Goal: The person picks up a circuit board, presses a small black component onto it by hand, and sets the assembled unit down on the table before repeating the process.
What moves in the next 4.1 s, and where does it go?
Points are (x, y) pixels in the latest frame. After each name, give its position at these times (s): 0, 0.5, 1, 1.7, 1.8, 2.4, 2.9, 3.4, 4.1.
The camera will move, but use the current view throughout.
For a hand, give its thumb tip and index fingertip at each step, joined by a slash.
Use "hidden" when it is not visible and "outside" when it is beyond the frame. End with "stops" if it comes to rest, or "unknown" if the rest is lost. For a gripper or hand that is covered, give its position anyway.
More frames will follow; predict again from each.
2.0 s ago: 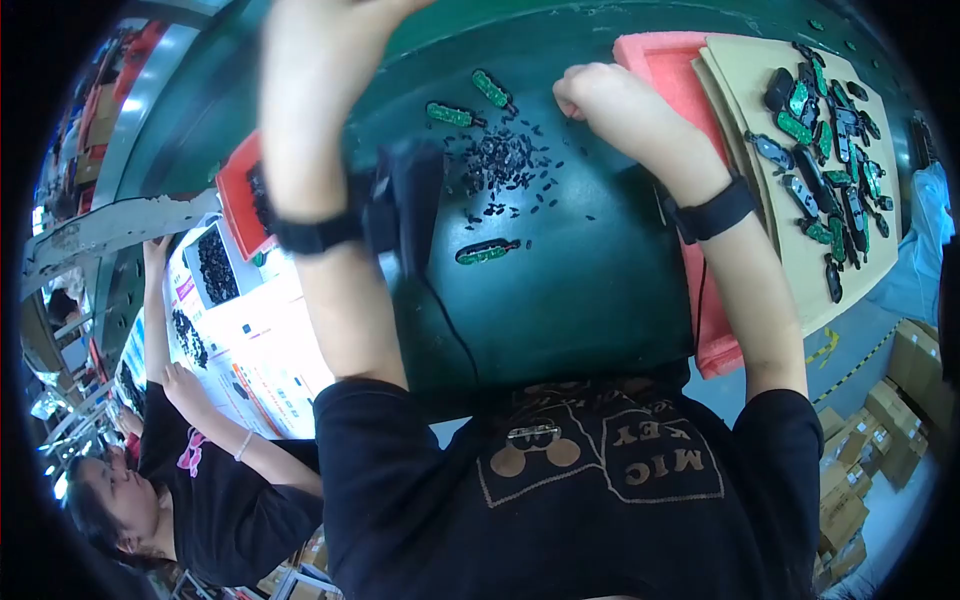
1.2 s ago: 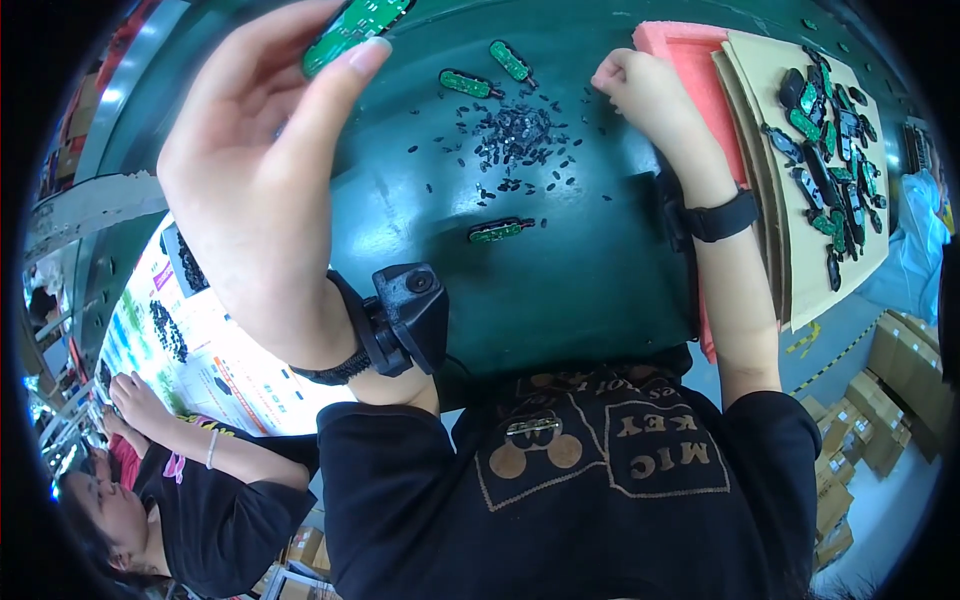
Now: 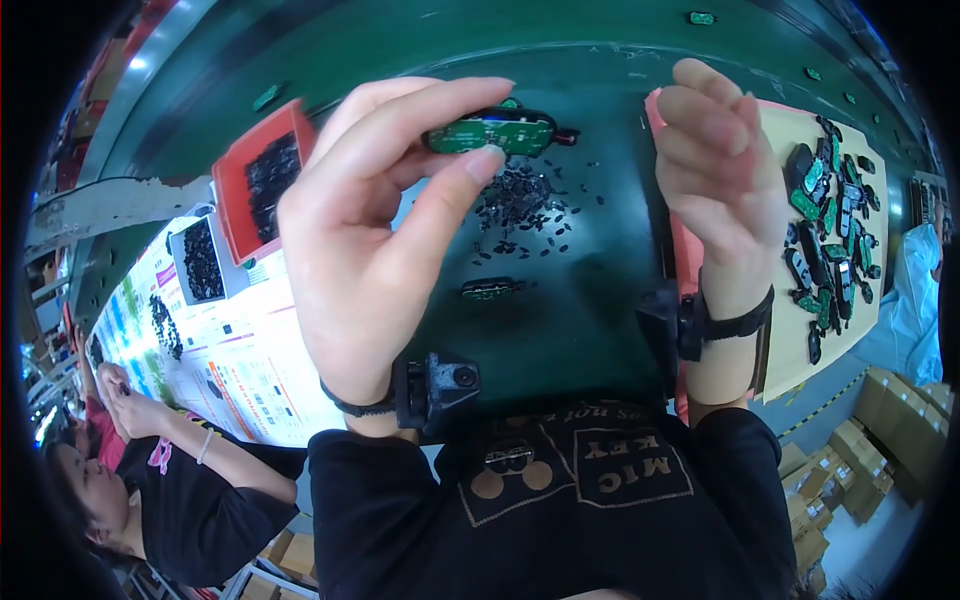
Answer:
green circuit board in black shell: (495, 135) (521, 136) (535, 144) (558, 170) (558, 170) (604, 161) (570, 151) (554, 145) (471, 58)
small black component: hidden hidden (660, 125) (622, 170) (629, 169) hidden hidden hidden hidden
left hand: (483, 164)/(484, 88) (493, 159)/(503, 97) (507, 165)/(517, 104) (537, 196)/(530, 137) (543, 202)/(534, 136) (563, 212)/(566, 162) (551, 149)/(552, 110) (546, 154)/(543, 113) (441, 56)/(447, 38)
right hand: (745, 75)/(719, 90) (731, 99)/(688, 139) (679, 129)/(639, 105) (629, 187)/(632, 164) (633, 185)/(636, 161) (658, 186)/(670, 130) (654, 123)/(613, 85) (605, 132)/(597, 83) (619, 120)/(606, 89)

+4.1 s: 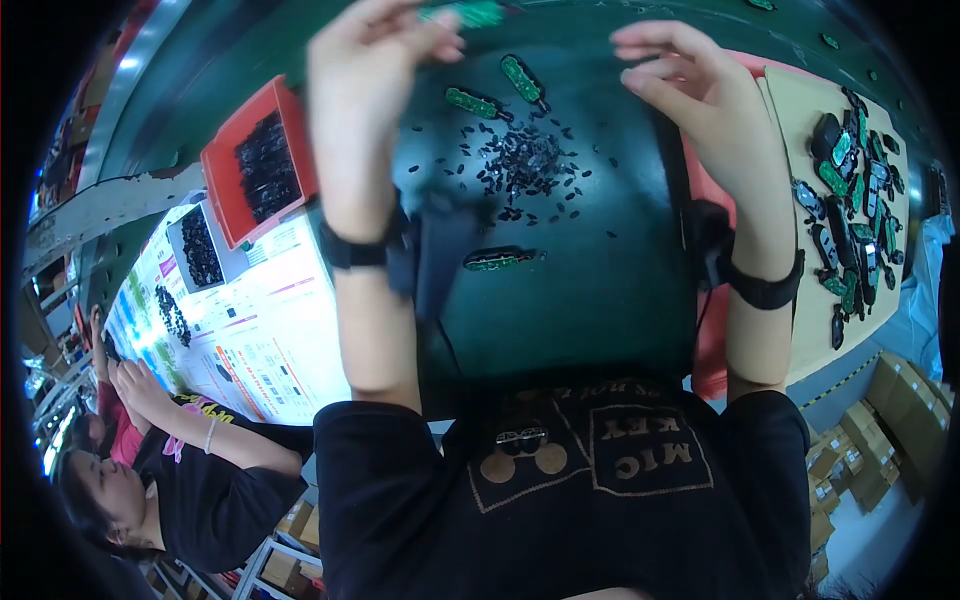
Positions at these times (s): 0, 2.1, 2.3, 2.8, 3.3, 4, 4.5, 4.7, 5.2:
green circuit board in black shell: (468, 13) (232, 86) stops
green circuit board in black shell: hidden (549, 91) (595, 112) (613, 150) (652, 154) (623, 149) (598, 98) outside (384, 10)
small black component: hidden (731, 88) (719, 113) (670, 142) (683, 150) hidden hidden hidden hidden
left hand: (435, 14)/outside (525, 103)/(521, 53) (560, 130)/(551, 72) (578, 167)/(574, 97) (594, 181)/(599, 104) (599, 167)/(594, 114) (567, 98)/(566, 65) outside outside
right hand: (636, 75)/(620, 43) (756, 105)/(720, 65) (722, 104)/(718, 88) (684, 155)/(685, 125) (688, 169)/(705, 123) (699, 134)/(693, 87) (690, 70)/(666, 35) (646, 87)/(633, 63) (567, 120)/(565, 112)

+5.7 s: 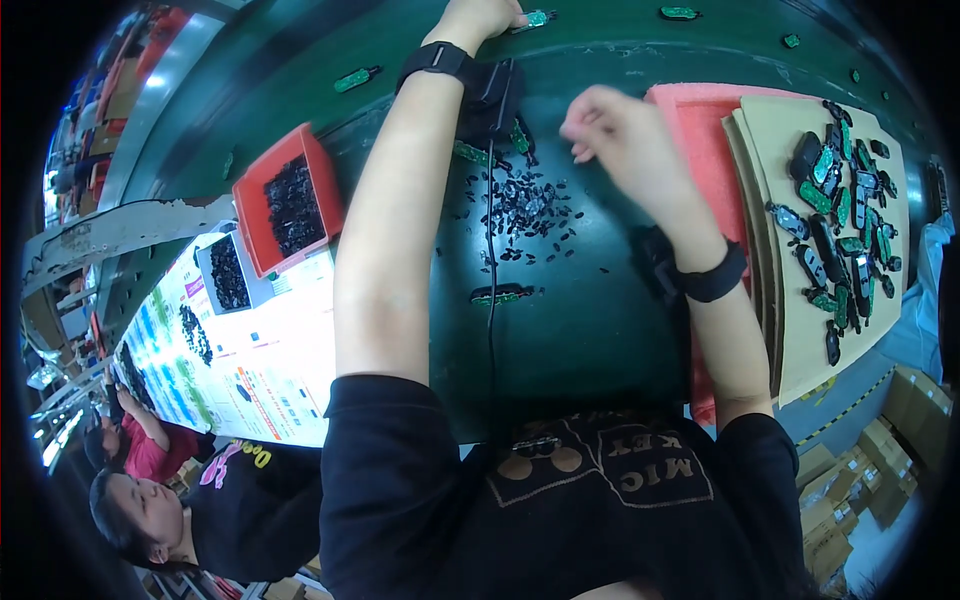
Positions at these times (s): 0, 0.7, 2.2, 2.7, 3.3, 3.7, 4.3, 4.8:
green circuit board in black shell: (533, 19) (566, 141) (643, 192) (594, 187) (476, 68) (403, 53) (268, 139) (268, 139)
green circuit board in black shell: (678, 12) (678, 12) (678, 12) (678, 12) hidden hidden hidden (502, 34)
left hand: (522, 27)/(510, 17) (548, 158)/(534, 114) (587, 226)/(581, 187) (570, 200)/(555, 154) (472, 64)/(472, 45) (390, 52)/(381, 51) (478, 15)/(460, 13) (496, 36)/(477, 30)
right hand: (566, 134)/(566, 131) (675, 104)/(662, 89) (645, 191)/(663, 144) (660, 169)/(632, 125) (630, 94)/(614, 61) (576, 164)/(572, 155) (575, 180)/(571, 170) (566, 171)/(566, 168)

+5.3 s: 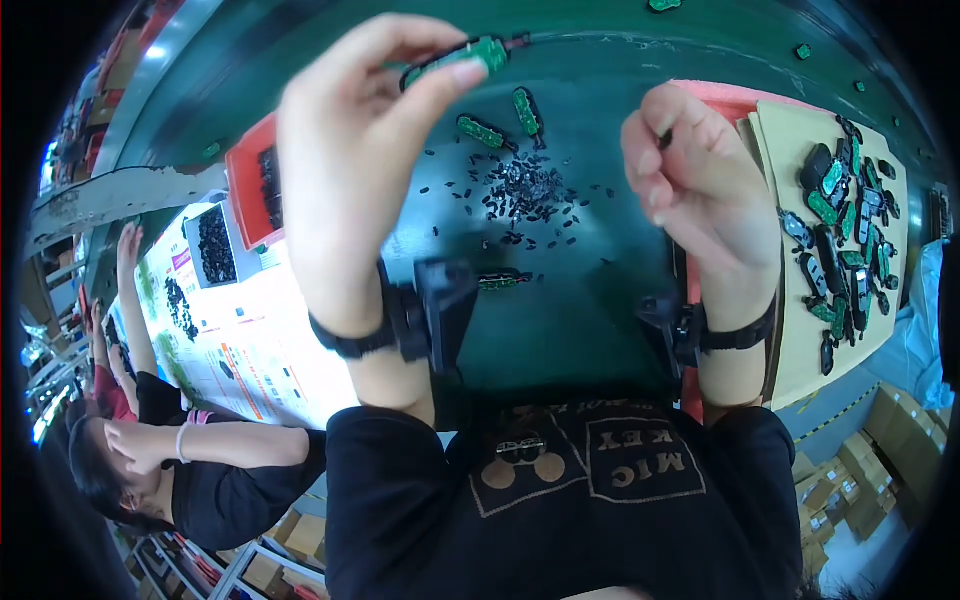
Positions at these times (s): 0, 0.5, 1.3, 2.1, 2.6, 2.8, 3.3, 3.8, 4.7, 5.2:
green circuit board in black shell: (462, 63) (544, 140) (610, 197) (602, 164) (537, 62) (519, 39) (488, 4) stops
green circuit board in black shell: hidden hidden hidden hidden hidden (421, 27) (421, 27) (434, 26) (561, 86) (598, 146)
small black component: (665, 139) (669, 148) (644, 191) hidden hidden hidden hidden hidden hidden hidden
small black component: hidden hidden hidden hidden hidden hidden hidden hidden (692, 98) (652, 158)
left hand: (455, 72)/(449, 50) (530, 158)/(529, 99) (590, 220)/(581, 145) (593, 159)/(583, 111) (394, 8)/(398, 10) (391, 19)/(394, 23) outside/(385, 4) (441, 20)/(425, 10) (545, 114)/(547, 73) (572, 172)/(561, 109)
right hand: (684, 134)/(646, 123) (685, 156)/(677, 140) (650, 187)/(665, 166) (698, 153)/(675, 102) (609, 139)/(600, 121) (582, 155)/(576, 144) (576, 149)/(578, 144) (630, 95)/(623, 93) (721, 120)/(692, 84) (664, 178)/(660, 152)

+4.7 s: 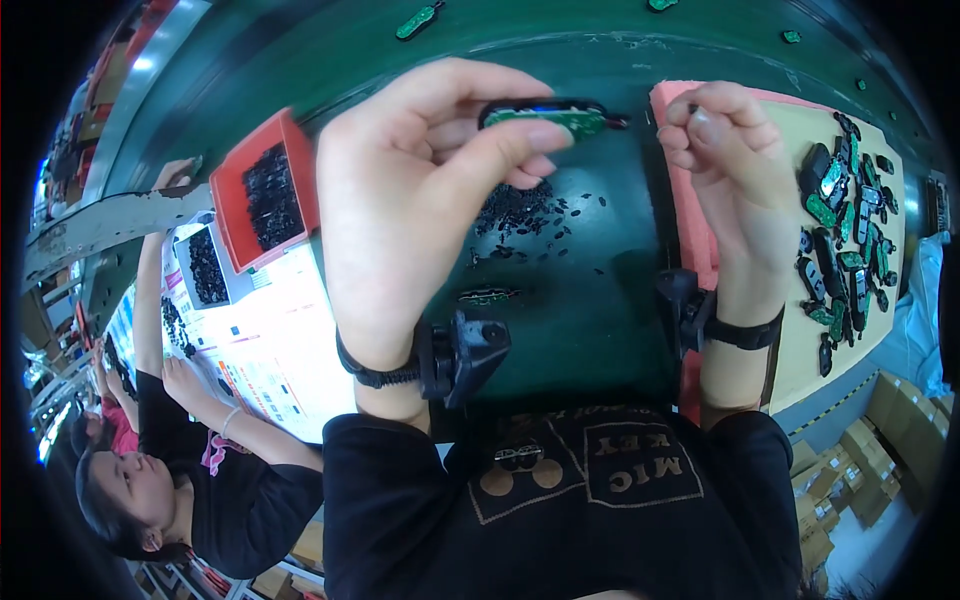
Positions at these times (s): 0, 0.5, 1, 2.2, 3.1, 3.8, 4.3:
green circuit board in black shell: (546, 118) (590, 174) (661, 216) hidden (237, 118) stops
small black component: (693, 109) (650, 181) hidden hidden hidden hidden hidden
left hand: (532, 131)/(534, 85) (562, 198)/(549, 128) (600, 234)/(601, 153) (370, 10)/(362, 15) (320, 24)/(320, 32) outside (566, 170)/(567, 99)
right hand: (723, 134)/(693, 94) (662, 201)/(659, 176) (678, 228)/(716, 177) (558, 156)/(552, 144) (543, 163)/(542, 157) (647, 92)/(635, 72) (742, 141)/(745, 112)

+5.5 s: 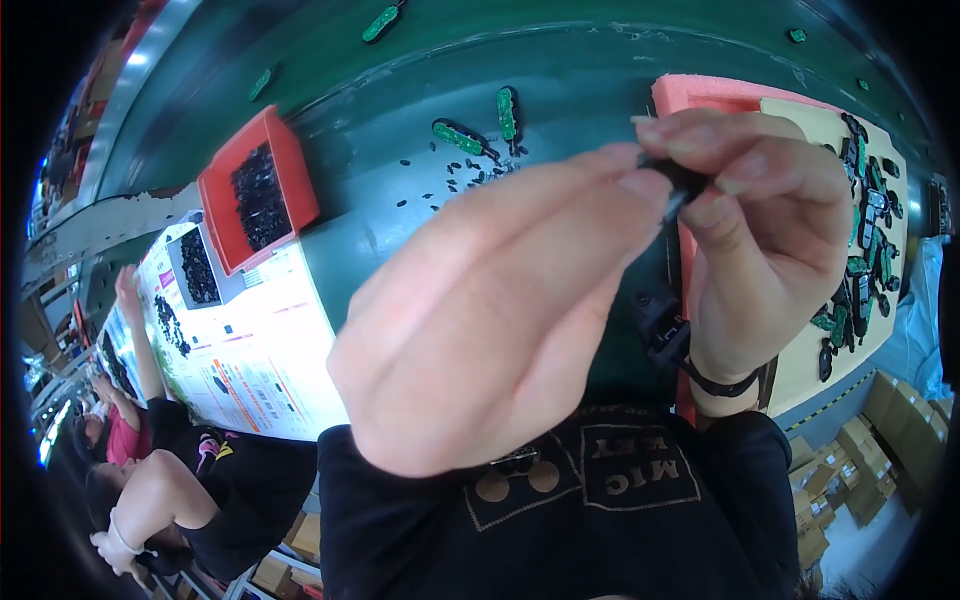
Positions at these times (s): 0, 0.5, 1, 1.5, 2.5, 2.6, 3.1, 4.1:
green circuit board in black shell: (670, 186) (600, 166) (434, 12) (397, 22) stops
green circuit board in black shell: (382, 21) (382, 21) (382, 21) (432, 74) (521, 187) (520, 231) (525, 261) (578, 293)
small black component: hidden hidden hidden hidden (635, 155) (609, 207) (614, 216) hidden
left hand: (606, 233)/(607, 165) (568, 171)/(555, 91) (413, 11)/(414, 11) (296, 31)/(279, 32) (509, 177)/(509, 127) (531, 224)/(516, 154) (535, 248)/(513, 177) (582, 277)/(574, 165)
right hand: (695, 217)/(731, 166) (690, 204)/(685, 92) (565, 133)/(550, 113) (531, 140)/(518, 134) (637, 154)/(640, 126) (629, 216)/(637, 182) (630, 220)/(638, 203) (737, 289)/(716, 168)

